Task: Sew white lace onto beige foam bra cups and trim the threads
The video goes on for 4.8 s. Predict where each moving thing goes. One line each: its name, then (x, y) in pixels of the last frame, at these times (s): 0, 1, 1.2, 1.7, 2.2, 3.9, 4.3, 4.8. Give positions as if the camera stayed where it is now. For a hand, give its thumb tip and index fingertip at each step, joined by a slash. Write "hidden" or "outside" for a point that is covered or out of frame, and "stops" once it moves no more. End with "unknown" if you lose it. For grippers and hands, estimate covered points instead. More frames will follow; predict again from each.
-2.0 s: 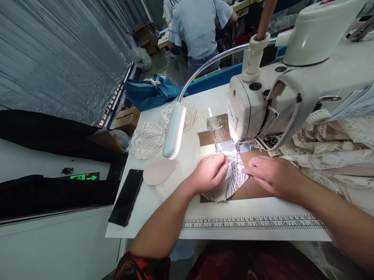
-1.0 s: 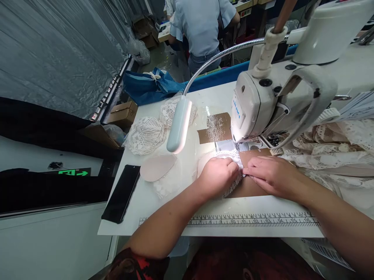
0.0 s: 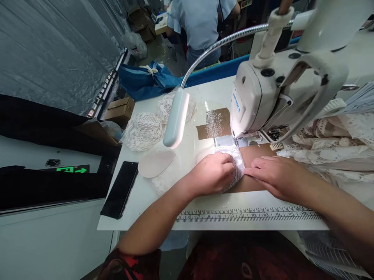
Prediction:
beige foam bra cup with white lace: (222, 168) (221, 167) (222, 166) (223, 168) (220, 160) (221, 168) stops
left hand: (234, 175)/(236, 172) (229, 179)/(243, 172) (231, 179)/(243, 173) (230, 172)/(238, 160) (224, 164)/(235, 151) (229, 156)/(228, 151) (236, 160)/(236, 150) (235, 161)/(235, 148)
right hand: (258, 176)/(246, 176) (264, 179)/(245, 175) (262, 177)/(245, 174) (263, 177)/(245, 174) (255, 166)/(247, 168) (252, 156)/(238, 150) (253, 156)/(238, 150) (251, 159)/(238, 154)

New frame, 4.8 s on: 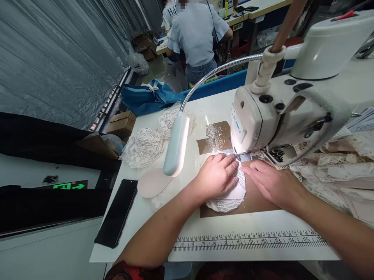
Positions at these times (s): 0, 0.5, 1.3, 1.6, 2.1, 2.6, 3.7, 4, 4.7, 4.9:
beige foam bra cup with white lace: (224, 184) (223, 179) (221, 165) (219, 164) stops
left hand: (239, 178)/(238, 163) (240, 183)/(240, 166) (238, 174)/(242, 165) (236, 171)/(237, 161) (237, 183)/(238, 171) (233, 178)/(239, 170) (233, 174)/(228, 178) (235, 176)/(235, 177) (237, 181)/(238, 175) (240, 181)/(239, 175)

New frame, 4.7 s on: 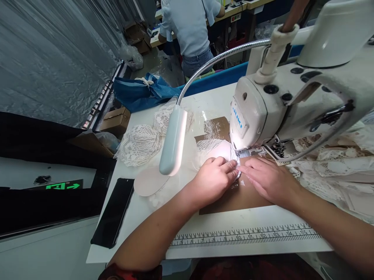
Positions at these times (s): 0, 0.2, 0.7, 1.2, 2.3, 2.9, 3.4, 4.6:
beige foam bra cup with white lace: (217, 159) (218, 159) (217, 157) (214, 153) (201, 146) stops
beige foam bra cup with white lace: (151, 182) (151, 182) (151, 182) (151, 182) (148, 186) (216, 250) (241, 191) (234, 188)
left hand: (236, 178)/(236, 172) (239, 177)/(238, 172) (241, 174)/(237, 160) (235, 167)/(233, 155) (189, 154)/(183, 144) (197, 232)/(195, 235) (231, 176)/(232, 154) (240, 182)/(236, 159)
right hand: (251, 173)/(237, 168) (253, 172)/(240, 167) (253, 170)/(240, 165) (251, 168)/(238, 164) (249, 174)/(238, 167) (249, 173)/(240, 166) (251, 184)/(250, 188) (249, 169)/(240, 162)

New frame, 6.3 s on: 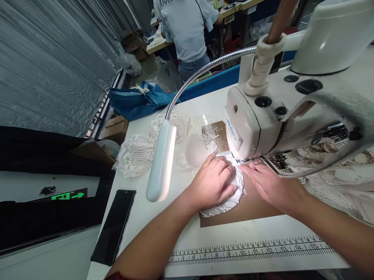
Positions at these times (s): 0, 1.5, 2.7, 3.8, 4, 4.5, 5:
beige foam bra cup with white lace: (221, 185) (222, 173) (219, 167) (218, 167) (218, 167) (219, 165) (218, 163)
left hand: (237, 187)/(235, 169) (231, 174)/(236, 163) (232, 176)/(228, 179) (235, 186)/(238, 178) (235, 183)/(240, 172) (236, 184)/(237, 165) (238, 186)/(235, 174)

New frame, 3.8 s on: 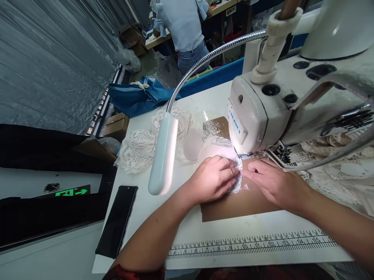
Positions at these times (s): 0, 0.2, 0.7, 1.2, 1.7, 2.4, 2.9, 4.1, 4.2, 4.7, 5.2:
beige foam bra cup with white lace: (220, 163) (220, 162) (220, 160) (219, 159) (219, 160) (218, 159) (218, 158) (214, 151) (214, 151) (213, 153) (219, 164)
left hand: (237, 181)/(240, 173) (236, 178)/(241, 168) (238, 179)/(238, 160) (240, 181)/(236, 169) (234, 172)/(230, 178) (239, 183)/(241, 176) (241, 183)/(242, 176) (234, 167)/(238, 158) (233, 166)/(237, 157) (235, 171)/(233, 155) (235, 189)/(230, 164)
right hand: (260, 177)/(240, 172) (264, 177)/(243, 174) (260, 171)/(242, 162) (264, 177)/(244, 170) (260, 178)/(244, 172) (260, 183)/(244, 182) (261, 180)/(245, 176) (259, 170)/(242, 161) (261, 171)/(243, 162) (261, 172)/(242, 163) (259, 173)/(241, 165)

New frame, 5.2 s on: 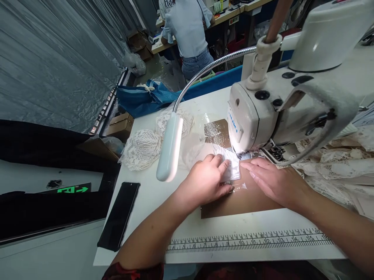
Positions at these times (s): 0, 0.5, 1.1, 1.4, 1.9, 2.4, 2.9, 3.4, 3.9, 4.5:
beige foam bra cup with white lace: (219, 163) (220, 169) (216, 171) (217, 174) (224, 173) (223, 171) (220, 168) (218, 162) (218, 157) (212, 152)
left hand: (233, 187)/(229, 164) (227, 184)/(228, 185) (227, 165)/(215, 174) (229, 178)/(224, 185) (237, 189)/(236, 180) (239, 182)/(240, 168) (235, 178)/(240, 170) (232, 177)/(240, 168) (226, 170)/(236, 160) (226, 166)/(227, 154)
right hand: (256, 172)/(240, 165) (254, 174)/(241, 171) (227, 188)/(233, 170) (240, 184)/(238, 182) (266, 196)/(251, 190) (263, 192)/(249, 189) (260, 188)/(247, 185) (260, 186)/(245, 179) (256, 176)/(242, 172) (268, 183)/(256, 175)

